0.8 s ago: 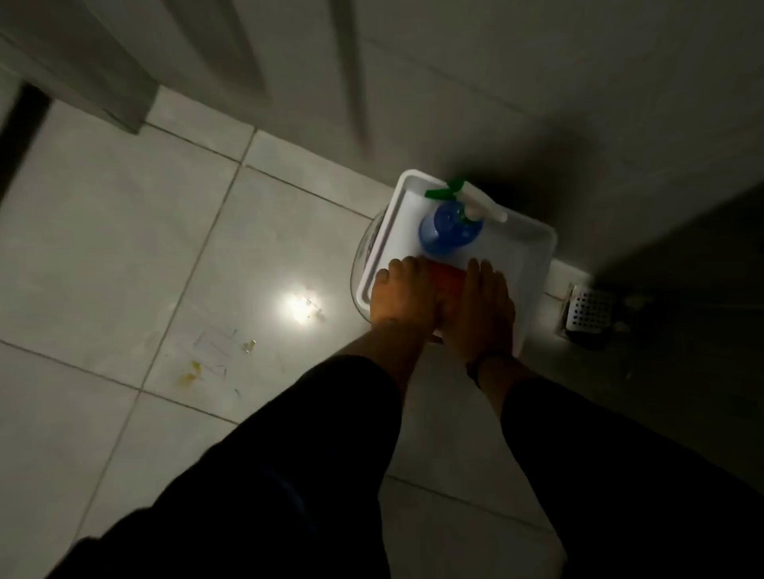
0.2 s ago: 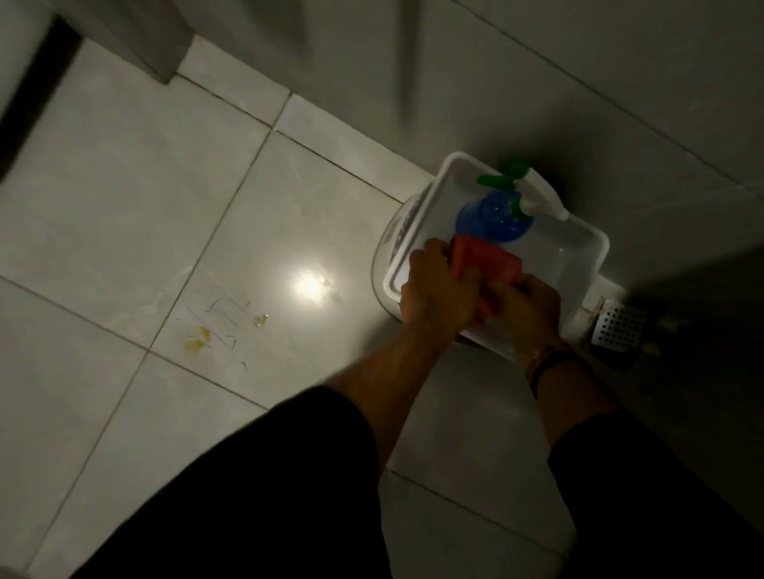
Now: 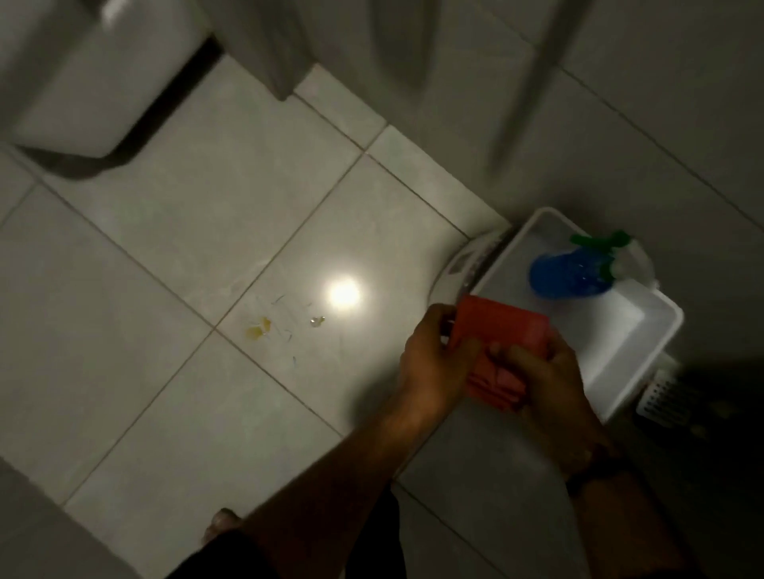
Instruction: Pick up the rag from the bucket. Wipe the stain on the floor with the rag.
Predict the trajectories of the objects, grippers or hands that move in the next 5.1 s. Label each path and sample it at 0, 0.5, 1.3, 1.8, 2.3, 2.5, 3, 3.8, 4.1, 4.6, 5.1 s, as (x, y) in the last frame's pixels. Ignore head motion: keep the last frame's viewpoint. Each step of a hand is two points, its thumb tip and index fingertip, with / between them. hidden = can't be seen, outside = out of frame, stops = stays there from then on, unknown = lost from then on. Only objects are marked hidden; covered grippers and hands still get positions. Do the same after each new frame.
red folded rag: (500, 346) (318, 349) (284, 266) (280, 361) (276, 363) (327, 347) (290, 372) (283, 362) (236, 333) (265, 363) (271, 298)
left hand: (476, 335)/(469, 317) (234, 366)/(213, 354) (252, 363)/(225, 346) (241, 365)/(214, 351) stops
right hand: (491, 345)/(496, 319) (307, 338)/(312, 322) (272, 278)/(279, 247) (280, 383)/(266, 354) (279, 387)/(266, 360) (319, 349)/(324, 319) (286, 381)/(276, 360) (282, 378)/(266, 352) (229, 346)/(215, 322) (257, 375)/(247, 353) (268, 327)/(266, 299)

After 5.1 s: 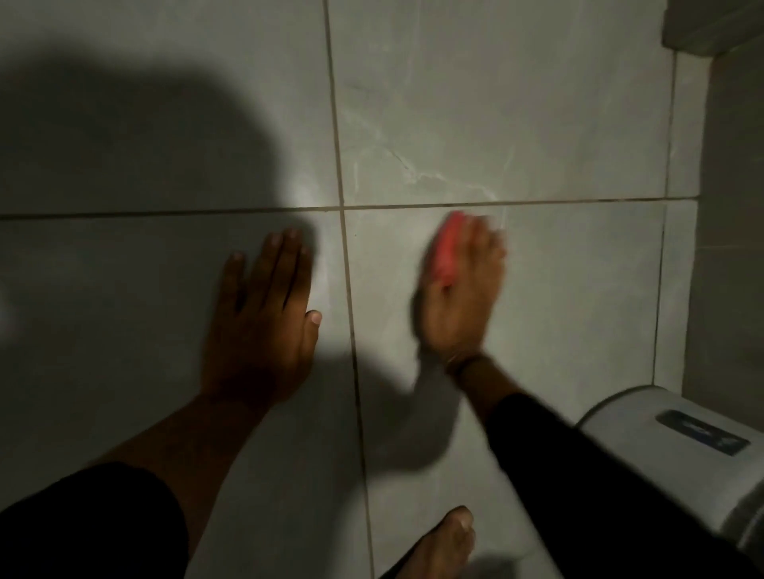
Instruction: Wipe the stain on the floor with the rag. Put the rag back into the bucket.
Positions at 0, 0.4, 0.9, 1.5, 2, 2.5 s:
red folded rag: (461, 252) (455, 320) (375, 412) outside outside outside
left hand: (306, 310)/(293, 245) (304, 311)/(290, 246) (302, 310)/(290, 247) (663, 561)/(560, 464) outside outside
right hand: (408, 286)/(438, 242) (407, 343)/(439, 306) (349, 419)/(387, 379) outside outside outside

